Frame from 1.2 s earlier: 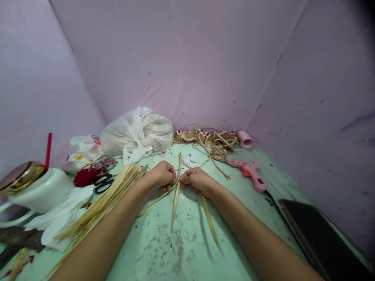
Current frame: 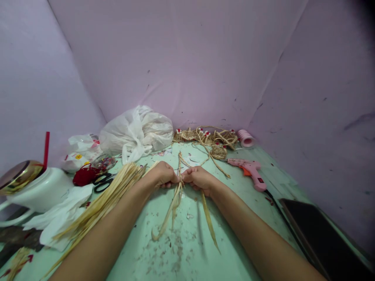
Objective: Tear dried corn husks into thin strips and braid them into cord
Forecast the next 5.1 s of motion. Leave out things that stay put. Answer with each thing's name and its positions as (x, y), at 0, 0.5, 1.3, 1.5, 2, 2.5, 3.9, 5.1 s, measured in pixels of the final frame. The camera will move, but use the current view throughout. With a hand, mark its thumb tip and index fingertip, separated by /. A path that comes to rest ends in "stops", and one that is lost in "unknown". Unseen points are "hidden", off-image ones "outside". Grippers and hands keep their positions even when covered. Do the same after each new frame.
corn husk braid with loose ends: (180, 180) (181, 179) (181, 178) (180, 178) (183, 179) (180, 178) (171, 185) (181, 175)
left hand: (180, 181)/(177, 181) (182, 182)/(178, 183) (181, 182)/(177, 180) (181, 182)/(177, 180) (181, 182)/(180, 182) (179, 182)/(175, 182) (173, 176)/(170, 184) unknown
right hand: (181, 179)/(185, 179) (181, 179)/(188, 179) (182, 181)/(185, 181) (182, 181)/(185, 181) (188, 183)/(188, 185) (183, 191)/(181, 192) (162, 184)/(160, 182) (179, 184)/(181, 183)

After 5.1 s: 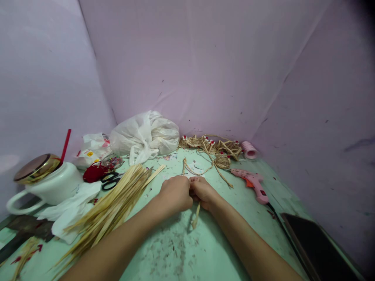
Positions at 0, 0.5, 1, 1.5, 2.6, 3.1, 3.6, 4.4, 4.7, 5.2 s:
corn husk braid with loose ends: (188, 180) (183, 186) (185, 186) (182, 184) (187, 182) (183, 186) (184, 187) (183, 185) (182, 185) (182, 189)
right hand: (186, 189)/(188, 188) (184, 187)/(186, 188) (188, 190)/(188, 194) (189, 184)/(189, 189) (187, 191)/(189, 189) (184, 190)/(185, 190) (187, 194)/(188, 198) (182, 189)/(182, 190) (183, 188)/(182, 190) (184, 194)/(185, 194)

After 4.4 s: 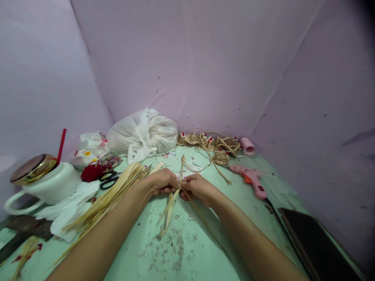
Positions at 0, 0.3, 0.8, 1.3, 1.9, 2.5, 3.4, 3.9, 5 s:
corn husk braid with loose ends: (180, 183) (180, 183) (180, 187) (183, 180) (182, 189) (181, 190) (178, 190) (178, 190) (182, 184)
pale corn husk strip: (154, 170) (154, 170) (154, 170) (154, 170) (154, 170) (154, 170) (154, 170) (154, 172) (168, 208)
left hand: (179, 187)/(178, 188) (178, 186)/(178, 188) (176, 196)/(175, 199) (189, 203)/(187, 202) (182, 193)/(179, 195) (181, 193)/(175, 192) (152, 163)/(153, 161) (151, 174)/(152, 175) (174, 189)/(173, 191)
right hand: (180, 187)/(179, 188) (180, 186)/(179, 187) (182, 192)/(182, 191) (183, 193)/(185, 193) (184, 194)/(183, 194) (181, 200)/(183, 203) (178, 191)/(181, 197) (178, 190)/(181, 197) (183, 186)/(184, 187)

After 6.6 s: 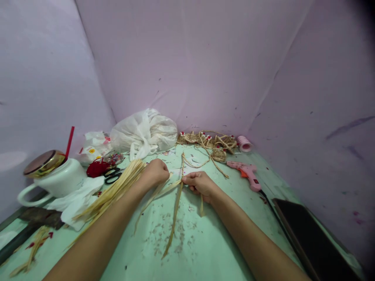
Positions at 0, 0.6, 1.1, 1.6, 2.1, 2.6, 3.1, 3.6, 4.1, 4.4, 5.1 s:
pale corn husk strip: (149, 201) (159, 213) (163, 216) (173, 216) (202, 211) (203, 201) (205, 208) (205, 211) (211, 216) (215, 219) (203, 222)
left hand: (166, 177)/(168, 178) (175, 184)/(174, 185) (179, 181)/(175, 183) (181, 182)/(175, 183) (184, 184)/(179, 184) (185, 181)/(181, 182) (184, 183)/(181, 185) (185, 184)/(181, 185) (182, 183)/(177, 184) (182, 183)/(178, 182) (177, 186)/(176, 186)
right hand: (182, 179)/(183, 182) (182, 180)/(185, 183) (182, 181)/(185, 183) (182, 181)/(184, 183) (181, 182)/(183, 183) (181, 177)/(184, 179) (184, 183)/(185, 183) (186, 187)/(187, 185) (187, 189)/(185, 189) (184, 186)/(185, 190) (183, 185)/(184, 187)

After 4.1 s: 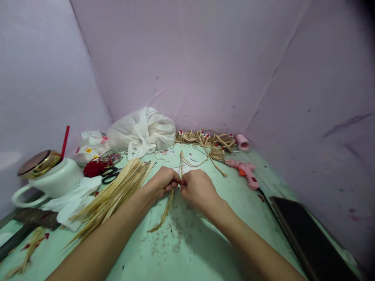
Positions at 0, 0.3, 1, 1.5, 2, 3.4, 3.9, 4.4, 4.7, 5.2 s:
pale corn husk strip: (208, 215) (212, 218) (201, 221) (200, 228) (201, 230) (158, 220) (157, 219) hidden hidden hidden
left hand: (180, 182)/(174, 183) (179, 182)/(175, 181) (174, 185)/(173, 185) (183, 199)/(183, 197) (179, 186)/(181, 188) (177, 187)/(174, 188) (172, 191)/(170, 192) (179, 194)/(178, 195) (178, 186)/(179, 190) (177, 193)/(174, 195)

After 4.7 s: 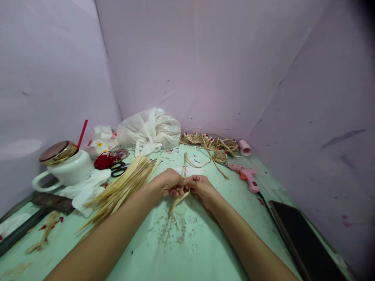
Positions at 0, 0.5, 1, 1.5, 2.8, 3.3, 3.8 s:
left hand: (185, 183)/(186, 186) (183, 189)/(182, 190) (184, 184)/(180, 186) (185, 185)/(178, 185) (190, 202)/(192, 197) (184, 185)/(186, 188) (185, 190)/(182, 187)

